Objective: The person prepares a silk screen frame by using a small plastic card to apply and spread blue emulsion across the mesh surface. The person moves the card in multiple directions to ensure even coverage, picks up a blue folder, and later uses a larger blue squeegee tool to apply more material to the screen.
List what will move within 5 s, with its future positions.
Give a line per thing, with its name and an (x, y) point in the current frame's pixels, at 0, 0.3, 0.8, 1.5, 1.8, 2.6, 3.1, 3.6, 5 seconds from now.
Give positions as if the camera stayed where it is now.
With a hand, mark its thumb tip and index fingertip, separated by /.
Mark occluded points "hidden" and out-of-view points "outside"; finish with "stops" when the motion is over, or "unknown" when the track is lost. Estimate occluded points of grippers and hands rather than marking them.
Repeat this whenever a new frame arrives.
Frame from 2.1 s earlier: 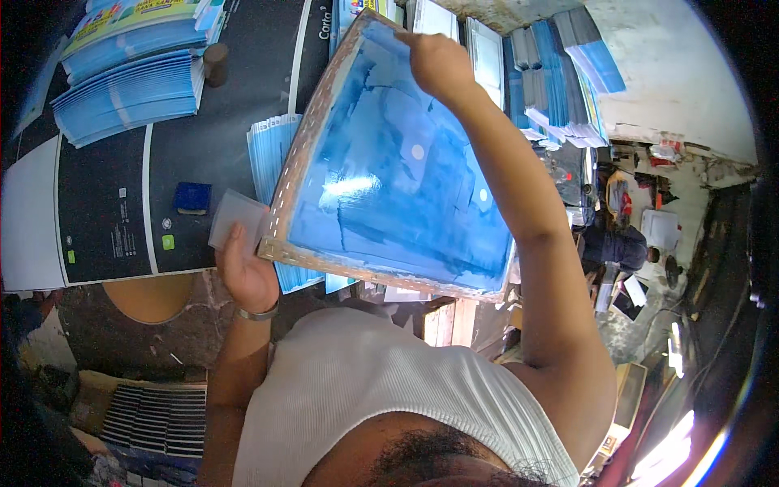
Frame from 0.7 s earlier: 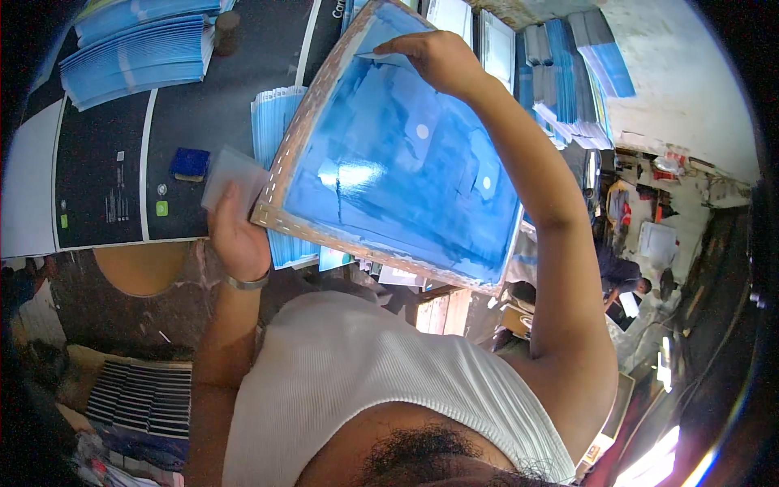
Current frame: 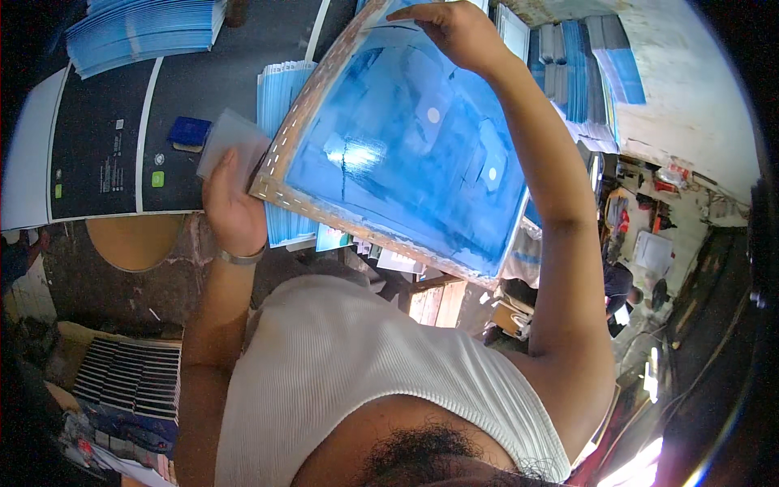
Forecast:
wooden silk screen frame with blue mesh: (402, 140) (402, 139) (401, 142) (398, 147) (394, 152) (401, 161) (417, 154) (412, 136) (411, 139)
translucent plastic card with blue edge: (402, 24) (409, 25) (403, 37) (391, 45) (375, 59) (333, 156) (431, 198) (513, 278) (467, 72)
plain translucent plastic card: (232, 146) (233, 145) (232, 142) (231, 140) (230, 140) (227, 132) (219, 133) (187, 147) (226, 162)
left hand: (216, 159)/(237, 138) (219, 159)/(235, 139) (216, 159)/(236, 138) (218, 155)/(239, 133) (219, 151)/(240, 132) (221, 141)/(238, 123) (216, 139)/(232, 123) (186, 154)/(192, 140) (235, 172)/(240, 165)
right hand: (423, 23)/(399, 18) (430, 26)/(408, 21) (418, 39)/(396, 30) (411, 49)/(387, 38) (402, 62)/(378, 52) (373, 158)/(340, 151) (447, 209)/(430, 189) (515, 281)/(516, 263) (486, 89)/(469, 71)

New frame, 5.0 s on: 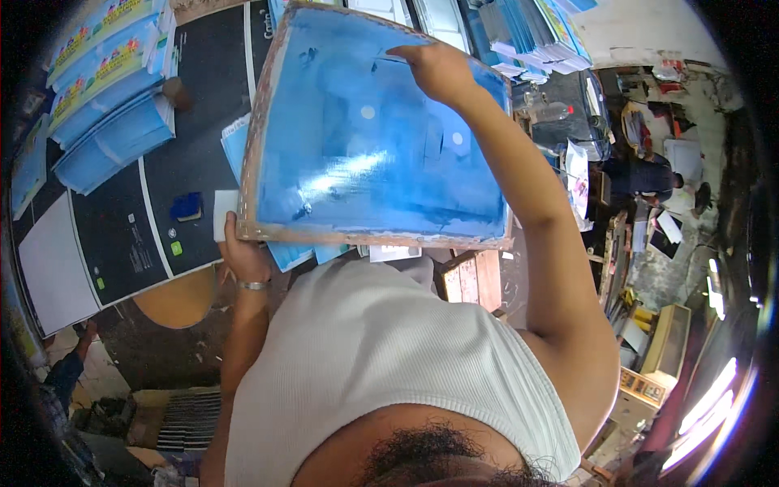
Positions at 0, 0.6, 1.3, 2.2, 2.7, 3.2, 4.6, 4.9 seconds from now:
translucent plastic card with blue edge: (394, 57) (401, 35) (393, 47) (399, 59) (372, 45) (374, 33) (323, 48) (324, 48)
right hand: (418, 64)/(396, 55) (416, 39)/(405, 28) (412, 45)/(391, 42) (413, 64)/(393, 55) (392, 44)/(369, 38) (393, 38)/(367, 30) (345, 38)/(318, 41) (351, 38)/(323, 43)

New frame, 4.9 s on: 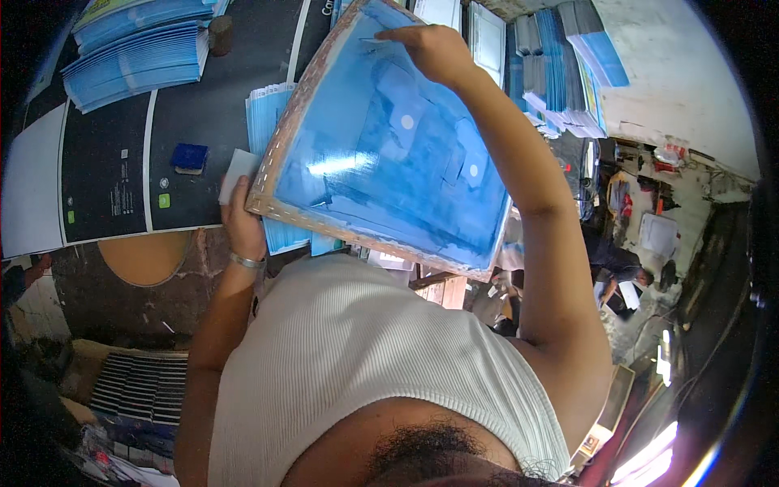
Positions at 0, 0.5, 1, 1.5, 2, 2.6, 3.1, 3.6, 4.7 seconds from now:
translucent plastic card with blue edge: (380, 44) (392, 20) (378, 18) (381, 33) (401, 37) (419, 53) (427, 65) (447, 81) (471, 106)
plain translucent plastic card: (237, 175) (236, 179) (234, 180) (233, 183) (227, 184) (220, 184) (214, 183) (213, 181) (191, 182)
left hand: (242, 182)/(249, 172) (242, 186)/(249, 177) (244, 192)/(240, 176) (235, 189)/(247, 179) (239, 197)/(233, 186) (222, 192)/(229, 181) (224, 197)/(221, 180) (213, 188)/(229, 179) (198, 192)/(207, 175)
right hand: (409, 43)/(380, 38) (418, 20)/(399, 18) (403, 15)/(384, 14) (407, 24)/(387, 23) (425, 32)/(404, 28) (443, 47)/(426, 44) (457, 72)/(438, 66) (470, 84)/(453, 76) (482, 103)/(471, 97)

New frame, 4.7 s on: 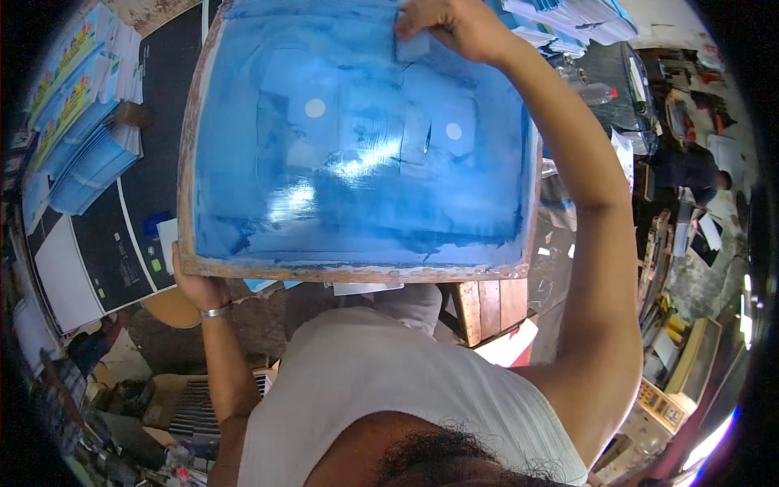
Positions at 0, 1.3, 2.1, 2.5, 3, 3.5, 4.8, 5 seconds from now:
translucent plastic card with blue edge: (413, 44) (358, 18) (333, 30) (342, 27) (404, 9) (428, 31) (582, 240) (534, 206)
plain translucent plastic card: (169, 243) (173, 241) (178, 237) (179, 234) (174, 238) (164, 240) (154, 250) (160, 246)
left hand: (176, 251)/(184, 231) (176, 239)/(193, 220) (179, 242)/(188, 226) (185, 244)/(182, 225) (179, 245)/(190, 227) (170, 246)/(183, 228) (166, 254)/(169, 238) (171, 252)/(172, 238)
right hand: (427, 33)/(405, 32) (369, 1)/outside (345, 19)/(341, 4) (350, 21)/(345, 7) (404, 2)/outside (450, 21)/(448, 3) (585, 241)/(587, 229) (549, 213)/(552, 204)

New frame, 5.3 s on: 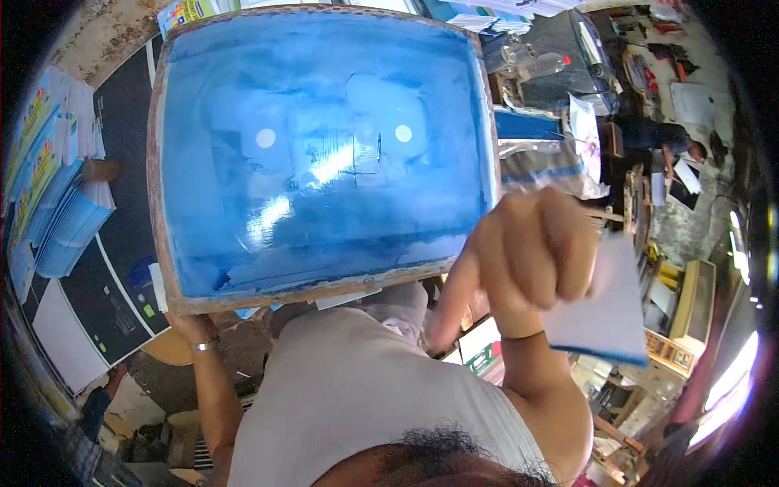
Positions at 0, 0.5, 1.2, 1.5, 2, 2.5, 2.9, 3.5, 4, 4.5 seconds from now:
wooden silk screen frame with blue mesh: (321, 152) (324, 149) (321, 162) (321, 164) (321, 169) (319, 172) (319, 171) (318, 172) (318, 169) (322, 157)
translucent plastic card with blue edge: (599, 304) (470, 198) (362, 133) (359, 128) (358, 126) (356, 123) (361, 127) (371, 120) (432, 88) (558, 241)
plain translucent plastic card: (158, 286) (167, 282) (169, 297) (171, 302) (170, 306) (169, 307) (168, 307) (168, 312) (164, 311) (142, 334)
left hand: (171, 295)/(175, 285) (174, 292)/(176, 275) (190, 316)/(186, 304) (197, 321)/(185, 313) (180, 326)/(186, 312) (188, 326)/(186, 316) (185, 325)/(185, 313) (184, 328)/(185, 317) (179, 324)/(181, 314) (154, 338)/(154, 328)
right hand: (578, 289)/(568, 291) (569, 426)/(526, 410) (378, 117)/(394, 116) (373, 112)/(389, 112) (373, 112)/(387, 110) (373, 108)/(389, 107) (378, 110)/(396, 108) (382, 108)/(404, 105) (443, 84)/(445, 93) (564, 238)/(555, 242)

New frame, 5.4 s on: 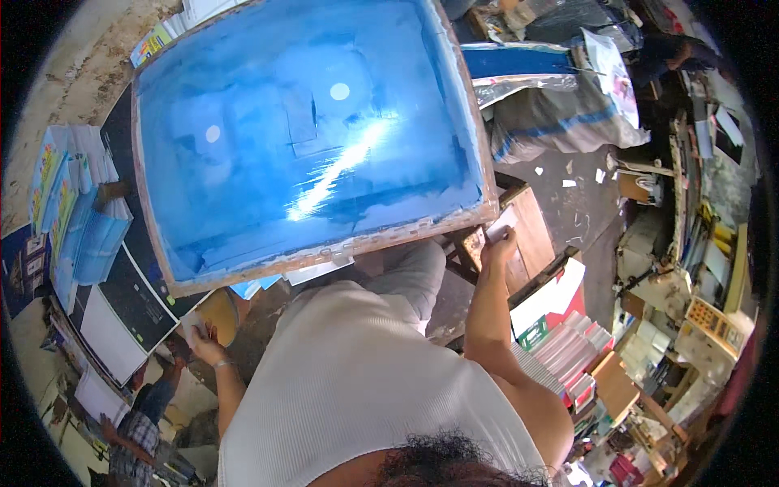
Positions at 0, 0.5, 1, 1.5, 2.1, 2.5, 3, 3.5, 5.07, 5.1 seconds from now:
translucent plastic card with blue edge: (502, 224) (590, 171) (419, 30) (378, 50) (403, 19) (397, 24) (378, 11) (354, 47) (373, 29) (372, 33)
plain translucent plastic card: (195, 326) (204, 316) (208, 327) (214, 326) (207, 322) (207, 329) stops
left hand: (192, 326)/(193, 319) (200, 319)/(200, 314) (208, 329)/(205, 325) (212, 328)/(211, 325) (209, 324)/(206, 319) (204, 331)/(205, 325) (206, 335)/(207, 329) (204, 330)/(207, 325) (208, 327)/(211, 321) (208, 327)/(211, 320)
right hand: (513, 228)/(505, 228) (589, 183)/(597, 170) (446, 45)/(439, 24) (406, 55)/(380, 42) (420, 20)/(415, 5) (404, 24)/(412, 10) (404, 19)/(393, 7) (380, 55)/(357, 43) (393, 32)/(387, 23) (394, 34)/(386, 24)

